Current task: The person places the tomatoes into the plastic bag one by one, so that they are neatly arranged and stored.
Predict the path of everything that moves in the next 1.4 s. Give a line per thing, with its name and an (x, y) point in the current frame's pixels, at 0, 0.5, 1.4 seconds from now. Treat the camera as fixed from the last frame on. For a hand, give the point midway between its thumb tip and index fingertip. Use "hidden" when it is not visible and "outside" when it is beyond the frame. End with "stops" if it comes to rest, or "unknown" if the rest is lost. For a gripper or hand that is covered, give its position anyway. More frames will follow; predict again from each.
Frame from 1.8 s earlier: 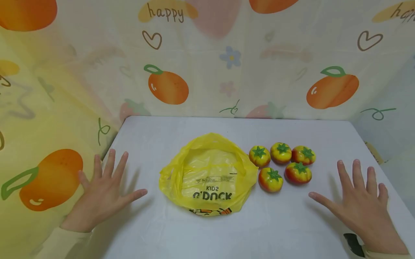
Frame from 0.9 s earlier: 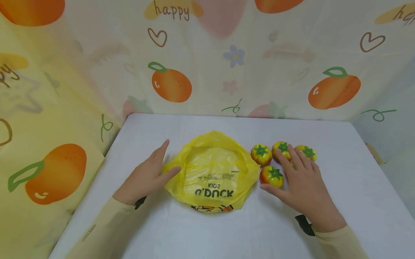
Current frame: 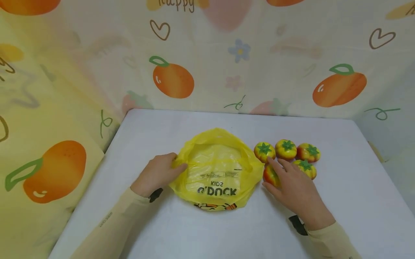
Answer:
yellow-red tomato: (274, 174) (274, 174) (280, 165)
right hand: (261, 170) (262, 172) (268, 164)

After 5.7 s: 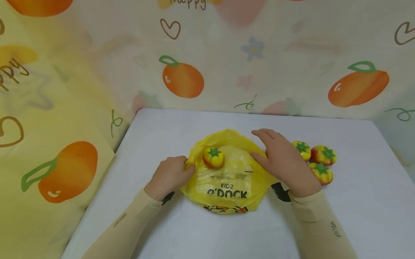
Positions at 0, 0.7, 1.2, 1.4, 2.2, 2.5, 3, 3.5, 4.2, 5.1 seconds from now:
yellow-red tomato: (276, 154) (276, 154) (276, 153) (276, 153) (277, 149) (277, 147) (266, 142) (241, 144) (233, 149) (233, 153)
right hand: (247, 144) (266, 150) (264, 152) (265, 153) (265, 148) (265, 146) (255, 142) (230, 144) (224, 149) (224, 153)

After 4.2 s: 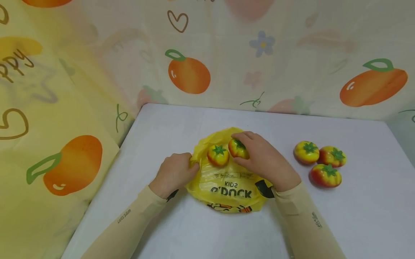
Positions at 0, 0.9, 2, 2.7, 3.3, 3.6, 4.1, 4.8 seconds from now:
right hand: (229, 148) (229, 152) (229, 152) (231, 151) (288, 160) (316, 169) (319, 171) (319, 172)

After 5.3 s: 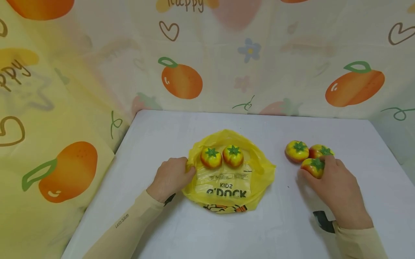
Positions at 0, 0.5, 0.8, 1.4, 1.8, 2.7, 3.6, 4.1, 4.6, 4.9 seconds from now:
yellow-red tomato: (314, 168) (302, 160) (288, 157) (260, 150) (236, 154) (207, 172) (204, 182) stops
right hand: (308, 167) (294, 159) (280, 156) (252, 150) (233, 153) (198, 173) (195, 181) stops

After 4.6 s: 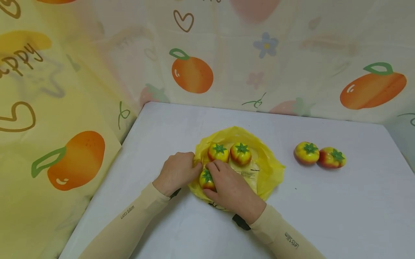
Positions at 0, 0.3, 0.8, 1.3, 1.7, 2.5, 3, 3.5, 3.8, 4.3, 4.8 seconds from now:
yellow-red tomato: (306, 153) (306, 153) (306, 153) (306, 153) (306, 153) (309, 151) (307, 151) (305, 149) (303, 148) (300, 146) (286, 150)
right hand: (201, 179) (201, 179) (219, 169) (273, 145) (291, 143) (294, 147) (294, 148) (292, 147) (290, 145) (287, 143) (273, 148)

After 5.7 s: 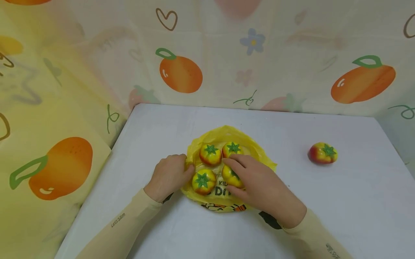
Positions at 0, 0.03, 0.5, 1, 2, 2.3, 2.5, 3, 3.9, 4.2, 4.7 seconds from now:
yellow-red tomato: (233, 175) (233, 175) (228, 180) (227, 182) stops
right hand: (221, 174) (220, 175) (215, 180) (214, 181) (213, 184) (216, 180) (225, 172) (283, 142) (310, 146) stops

